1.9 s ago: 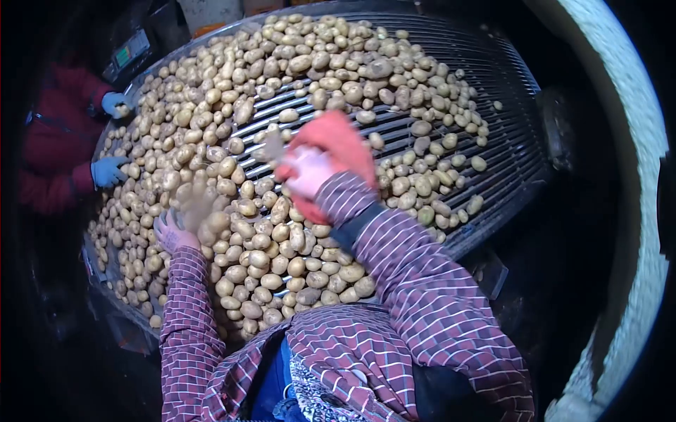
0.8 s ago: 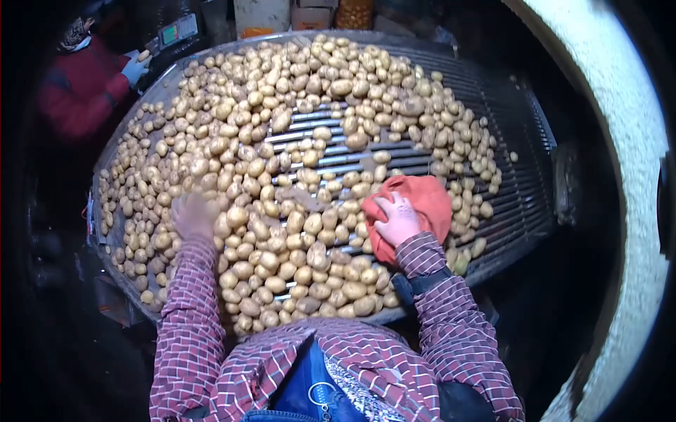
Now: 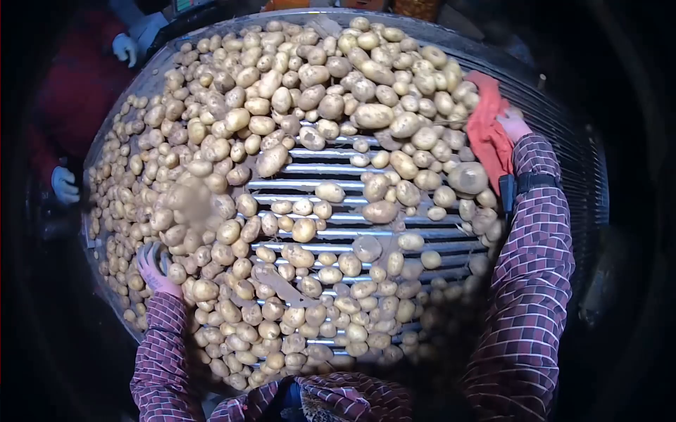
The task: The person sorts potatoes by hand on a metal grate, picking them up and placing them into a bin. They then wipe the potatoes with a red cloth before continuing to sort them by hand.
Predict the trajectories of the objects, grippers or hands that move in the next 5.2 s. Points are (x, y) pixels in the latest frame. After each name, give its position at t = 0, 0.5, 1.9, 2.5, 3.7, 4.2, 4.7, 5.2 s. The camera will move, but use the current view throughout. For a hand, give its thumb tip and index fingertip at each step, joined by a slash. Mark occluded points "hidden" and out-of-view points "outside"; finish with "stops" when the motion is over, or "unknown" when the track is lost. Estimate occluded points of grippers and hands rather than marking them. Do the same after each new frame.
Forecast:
red cloth: (488, 129) (393, 321) (338, 96) (393, 149) (328, 190) (272, 61) (227, 259) (300, 52)
right hand: (490, 117)/(486, 113) (394, 334)/(413, 295) (341, 120)/(354, 101) (402, 168)/(411, 133) (340, 201)/(347, 162) (287, 46)/(281, 56) (254, 256)/(245, 215) (311, 62)/(325, 28)

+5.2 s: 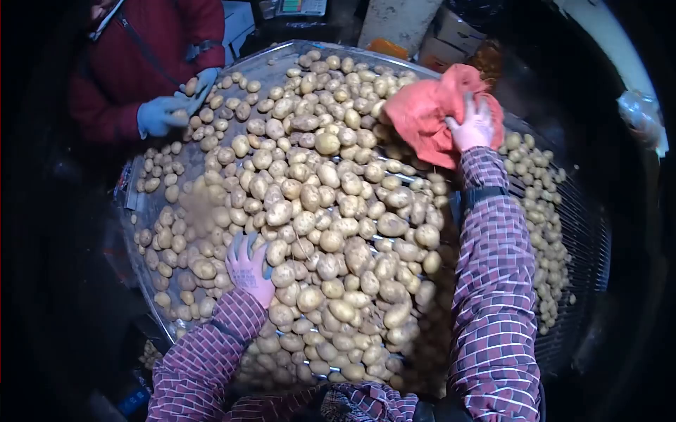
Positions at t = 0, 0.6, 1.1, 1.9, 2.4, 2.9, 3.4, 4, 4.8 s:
red cloth: (438, 114) (423, 207) (414, 167) (460, 326) (422, 305) (463, 179) (414, 332) (517, 382) (547, 369)
crumpled brown scrap: hidden hidden hidden (468, 257) (468, 257) (468, 257) (468, 257) (468, 257) (425, 253)
left hand: (271, 264)/(267, 244) (270, 267)/(265, 247) (271, 264)/(268, 245) (280, 274)/(268, 245) (386, 271)/(412, 252) (316, 219)/(311, 183) (338, 311)/(344, 288) (392, 345)/(400, 332) (369, 230)/(380, 209)
right hand: (445, 126)/(462, 103) (427, 235)/(430, 221) (427, 170)/(423, 151) (484, 345)/(491, 324) (423, 309)/(436, 286) (471, 182)/(484, 168) (420, 357)/(422, 345) (520, 396)/(520, 387) (569, 378)/(568, 375)

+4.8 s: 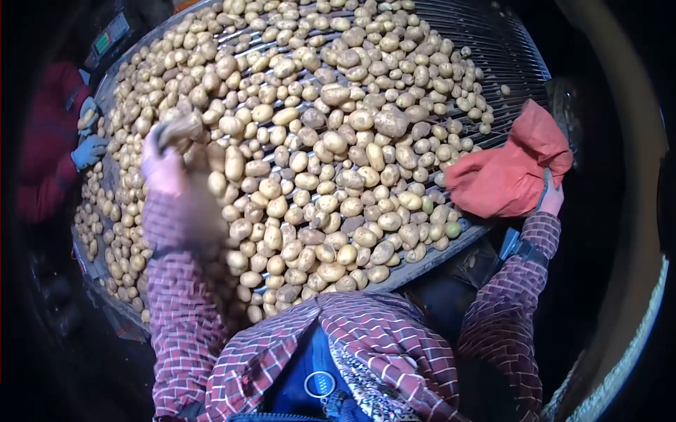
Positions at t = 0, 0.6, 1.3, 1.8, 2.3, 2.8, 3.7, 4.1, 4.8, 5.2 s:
red cloth: (512, 169) (448, 149) (512, 100) (391, 82) (527, 70) (443, 29) (386, 16) (466, 67) (527, 126) (502, 146)
crumpled brown scrap: (181, 127) (192, 160) (200, 144) (202, 150) (201, 146) (199, 144) (201, 139) (203, 146) (201, 154) (200, 154)
left hand: (170, 144)/(165, 125) (182, 173)/(173, 158) (182, 176)/(181, 158) (187, 173)/(186, 157) (187, 177)/(185, 160) (188, 173)/(185, 159) (189, 171)/(188, 155) (187, 172)/(185, 157) (193, 161)/(189, 150) (196, 161)/(190, 149)
right hand: (549, 170)/(547, 168) (446, 162)/(446, 155) (499, 107)/(504, 109) (402, 102)/(407, 89) (520, 72)/(523, 79) (426, 32)/(432, 33) (384, 14)/(387, 7) (469, 71)/(473, 64) (547, 140)/(554, 137) (495, 158)/(504, 150)

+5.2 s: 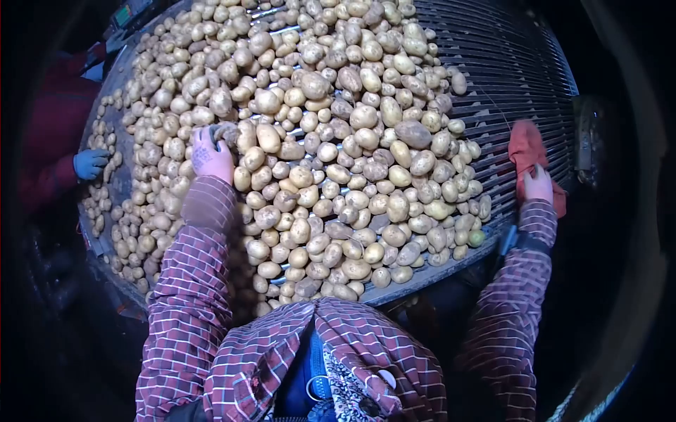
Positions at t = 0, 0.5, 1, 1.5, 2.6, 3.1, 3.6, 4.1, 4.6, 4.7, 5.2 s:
red cloth: (530, 158) (539, 191) stops
crumpled brown scrap: (226, 133) (229, 132) (248, 196) (164, 265) hidden hidden hidden hidden hidden hidden hidden
large muddy potato: (413, 134) (419, 137) (411, 238) (186, 272) hidden hidden hidden hidden hidden hidden hidden
green-tinged potato: (476, 238) (476, 238) (476, 238) (476, 238) (476, 238) (476, 238) (476, 238) (455, 245) (428, 253) (331, 280) (315, 323)
pale yellow potato: hidden hidden hidden hidden hidden hidden hidden hidden (436, 218) (436, 218) (460, 234)
left hand: (220, 140)/(214, 127) (223, 140)/(213, 126) (226, 189)/(229, 183) (162, 274)/(167, 261) (208, 254)/(202, 242) (255, 273)/(259, 261) (260, 250)/(257, 237) (276, 185)/(276, 170) (327, 267)/(341, 236) (318, 259)/(338, 241) (326, 306)/(336, 272)
right hand: (529, 171)/(537, 163) (426, 139)/(427, 132) (433, 242)/(405, 225) (197, 318)/(179, 293) (342, 279)/(347, 263) (334, 286)/(341, 271) (367, 251)/(380, 235) (445, 236)/(457, 225) (473, 239)/(467, 231) (447, 219)/(456, 208) (456, 237)/(463, 227)

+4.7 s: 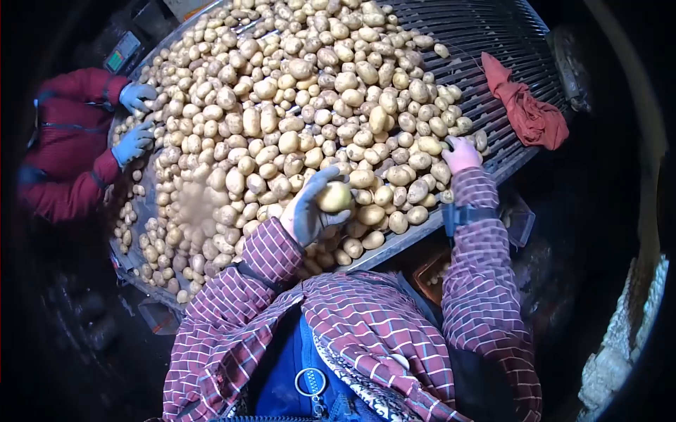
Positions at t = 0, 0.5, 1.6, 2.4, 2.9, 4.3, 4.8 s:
green-tinged potato: (334, 196) (327, 249) (244, 240) (248, 235) (248, 245) (252, 273) (253, 291)
pale yellow potato: (430, 146) (453, 143) (247, 216) (261, 212) (261, 224) hidden (267, 263)
dark round potato: hidden hidden (320, 76) (257, 183) (259, 197) hidden (262, 242)
oblong brownish potato: hidden hidden hidden (289, 46) (296, 68) hidden (225, 272)
left hand: (317, 180)/(336, 169) (337, 231)/(343, 203) (231, 212)/(250, 195) (240, 203)/(261, 174) (235, 209)/(263, 185) (254, 229)/(270, 207) (236, 238)/(266, 229)
right hand: (445, 148)/(450, 137) (451, 147)/(454, 138) (322, 86)/(326, 71) (283, 121)/(284, 113) (304, 86)/(307, 60) (245, 270)/(218, 243) (252, 224)/(239, 196)

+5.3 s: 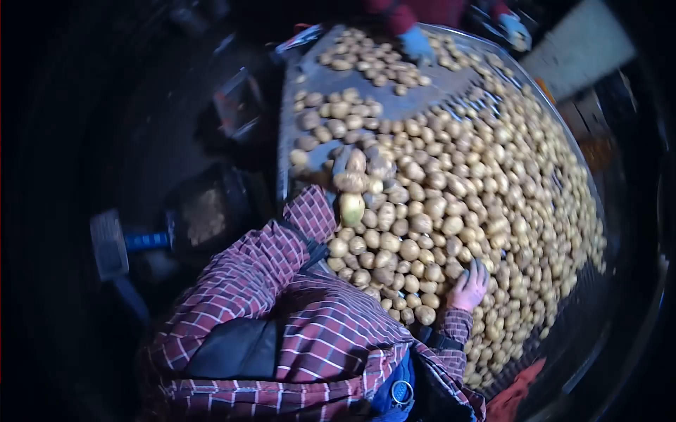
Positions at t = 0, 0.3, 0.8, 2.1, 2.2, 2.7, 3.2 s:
green-tinged potato: (352, 209) (256, 128) hidden hidden hidden hidden hidden
oblong brownish potato: (351, 181) (245, 111) hidden hidden hidden hidden hidden
left hand: (367, 186)/(376, 179) (240, 103)/(255, 98) (286, 158)/(279, 150) (296, 198)/(281, 180) (300, 200)/(290, 179) (316, 212)/(319, 189) (317, 213)/(321, 190)
right hand: (466, 273)/(474, 261) (466, 272)/(473, 260) (465, 273)/(470, 263) (459, 270)/(470, 256) (458, 270)/(470, 256) (450, 271)/(472, 254) (450, 270)/(473, 254)

